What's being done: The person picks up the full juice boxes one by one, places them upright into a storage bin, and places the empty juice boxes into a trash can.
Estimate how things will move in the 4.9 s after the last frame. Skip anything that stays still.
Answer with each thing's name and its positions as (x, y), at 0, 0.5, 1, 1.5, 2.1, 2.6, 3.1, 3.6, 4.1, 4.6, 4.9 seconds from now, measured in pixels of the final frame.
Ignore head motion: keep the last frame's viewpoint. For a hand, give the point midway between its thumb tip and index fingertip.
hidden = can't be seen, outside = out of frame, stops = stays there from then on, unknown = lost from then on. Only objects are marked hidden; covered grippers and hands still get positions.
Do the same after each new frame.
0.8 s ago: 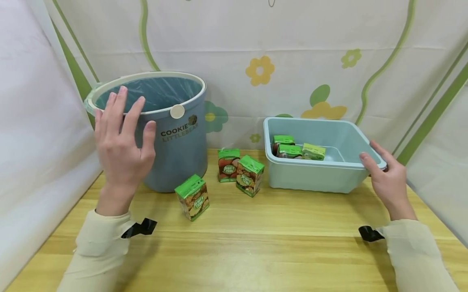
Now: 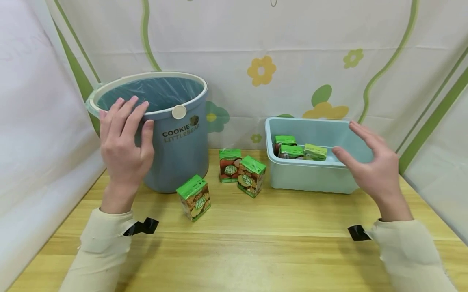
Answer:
green pineapple juice box: (195, 199) (195, 199) (195, 199) (195, 199) (195, 199) (194, 201) (198, 198) (199, 184) (205, 163) (214, 125) (217, 102)
right hand: (346, 137) (295, 152) (246, 173) (208, 181) (192, 189) (190, 192) (197, 191) (205, 176) (219, 156) (233, 118) (241, 96)

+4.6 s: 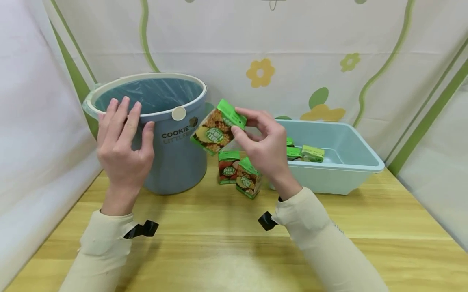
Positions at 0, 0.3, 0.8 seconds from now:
green pineapple juice box: (218, 128) (221, 105) (212, 81)
right hand: (233, 120) (242, 98) (239, 79)

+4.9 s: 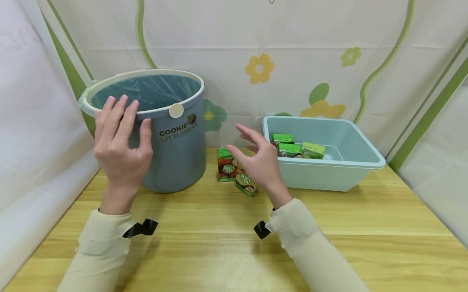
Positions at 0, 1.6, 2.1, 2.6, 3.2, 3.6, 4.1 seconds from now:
green pineapple juice box: (246, 180) (243, 174) (240, 174) (233, 168) (233, 149) (228, 129) (219, 95)
right hand: (231, 135) (239, 169) (235, 165) (228, 154) (225, 132) (228, 112) (227, 84)

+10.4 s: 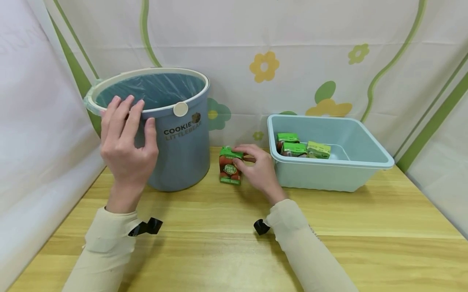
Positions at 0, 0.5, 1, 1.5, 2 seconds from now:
green and red apple juice box: (230, 166) (228, 162) (227, 157) (226, 143) (227, 109)
right hand: (232, 155) (230, 149) (231, 143) (235, 129) (245, 97)

